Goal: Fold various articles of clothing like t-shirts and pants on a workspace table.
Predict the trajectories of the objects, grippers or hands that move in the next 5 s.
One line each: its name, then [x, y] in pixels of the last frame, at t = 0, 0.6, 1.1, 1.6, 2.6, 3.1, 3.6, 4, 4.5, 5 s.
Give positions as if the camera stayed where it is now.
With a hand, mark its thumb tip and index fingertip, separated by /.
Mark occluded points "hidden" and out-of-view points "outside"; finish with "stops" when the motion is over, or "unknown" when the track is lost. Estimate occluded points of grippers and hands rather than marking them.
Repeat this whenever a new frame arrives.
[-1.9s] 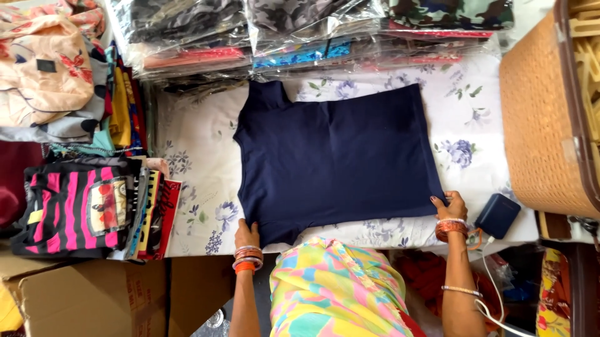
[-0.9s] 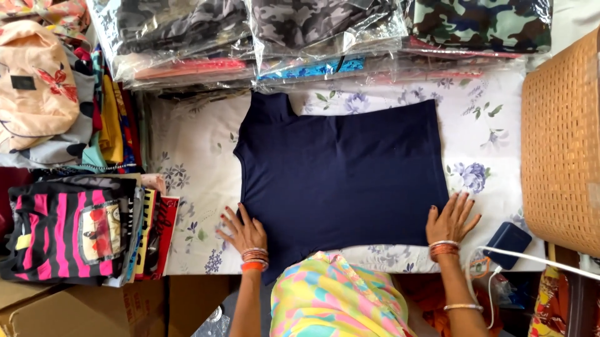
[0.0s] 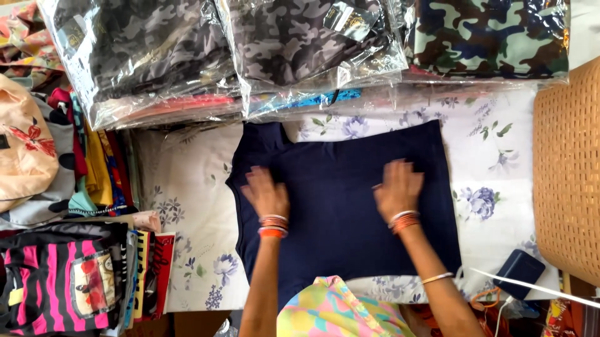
navy blue t-shirt: [341, 206] [341, 206] [341, 206] [341, 206] [341, 206] [341, 206] [341, 206] [341, 206] [336, 204] [344, 193]
left hand: [283, 186]/[268, 168] [258, 160]/[242, 144] [327, 180]/[318, 157] [243, 155]/[227, 141] [256, 227]/[243, 211] [314, 261]/[304, 239] [273, 276]/[247, 270] [276, 295]/[268, 297] [277, 299]/[268, 307] [264, 264]/[269, 266]
right hand: [376, 189]/[391, 165] [425, 139]/[445, 119] [329, 180]/[326, 156] [438, 133]/[459, 116] [431, 217]/[453, 200] [359, 251]/[367, 226] [448, 251]/[471, 234] [428, 266]/[449, 246] [413, 269]/[431, 247] [379, 265]/[387, 239]

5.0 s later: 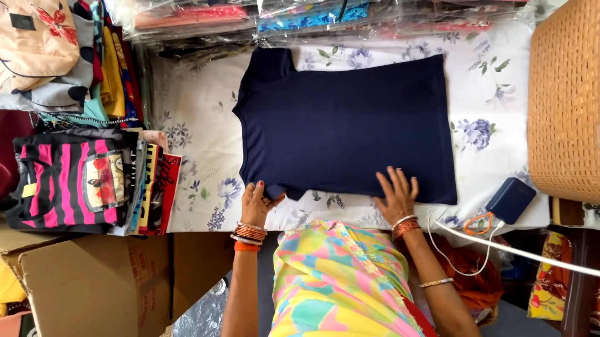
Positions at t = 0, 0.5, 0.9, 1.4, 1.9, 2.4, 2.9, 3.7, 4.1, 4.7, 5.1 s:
navy blue t-shirt: [341, 129] [340, 130] [334, 122] [352, 124] [336, 121] [338, 117] [339, 114] [334, 129] [335, 144] stops
left hand: [260, 183]/[265, 186] [251, 193]/[249, 186] [249, 148]/[256, 149] [239, 133]/[238, 129] [253, 138]/[245, 135] [241, 143]/[237, 145] [248, 156]/[241, 155] [234, 180]/[231, 179] [240, 195]/[235, 190] [260, 197]/[251, 180] [295, 199]/[285, 176]
right hand: [372, 201]/[380, 174] [449, 197]/[441, 180] [446, 149]/[446, 143] [451, 138]/[457, 137] [430, 126]/[437, 123] [438, 135]/[453, 128] [437, 151]/[451, 141] [444, 167]/[448, 158] [436, 185]/[442, 175] [394, 180]/[408, 165] [358, 194]/[366, 169]

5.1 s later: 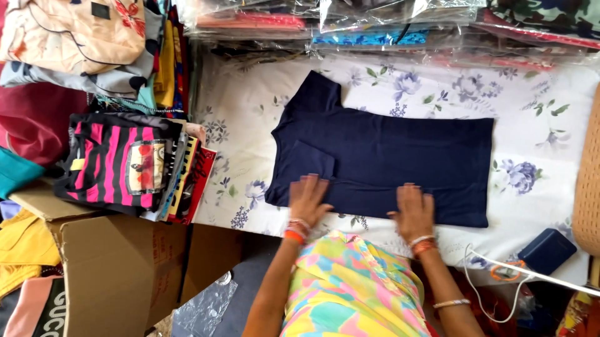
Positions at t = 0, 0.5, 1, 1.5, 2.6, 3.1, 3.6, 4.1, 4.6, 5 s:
navy blue t-shirt: [379, 165] [379, 165] [379, 165] [380, 160] [380, 177] [381, 182] [371, 178] stops
left hand: [329, 206]/[322, 182] [282, 185]/[273, 165] [315, 120]/[306, 99] [317, 100]/[301, 80] [287, 177]/[295, 175] [313, 156]/[318, 147] [345, 157]/[340, 134] [297, 138]/[290, 121] [298, 136]/[291, 120] [308, 138]/[298, 118]
right hand: [392, 211]/[405, 187] [446, 197]/[473, 182] [455, 152]/[470, 133] [462, 132]/[459, 113] [459, 178]/[463, 172] [471, 187]/[467, 181] [381, 162]/[400, 139] [467, 153]/[485, 137] [468, 154]/[479, 157] [456, 150]/[475, 140]

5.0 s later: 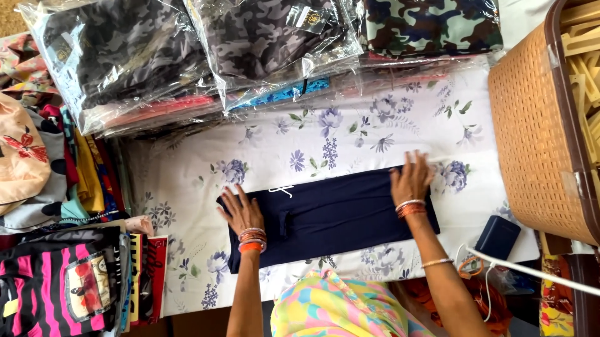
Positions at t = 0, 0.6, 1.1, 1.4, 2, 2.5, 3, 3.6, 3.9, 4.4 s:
navy blue t-shirt: [326, 217] [326, 217] [326, 217] [326, 217] [332, 219] [319, 224] [281, 229] [273, 230] stops
left hand: [256, 198]/[240, 183] [258, 205]/[241, 189] [295, 228]/[276, 211] [313, 231]/[297, 212] [314, 217]/[312, 200] [309, 215]/[313, 201] [267, 247]/[278, 234] [255, 236]/[251, 219] [270, 254]/[272, 241] [275, 283]/[274, 266]
right hand: [395, 168]/[408, 154] [412, 174]/[424, 155] [423, 184]/[443, 179] [418, 188]/[437, 187] [419, 190]/[434, 191] [402, 186]/[394, 182] [288, 204]/[287, 198] [290, 203]/[290, 196] [287, 202]/[285, 197] [241, 221]/[241, 213]

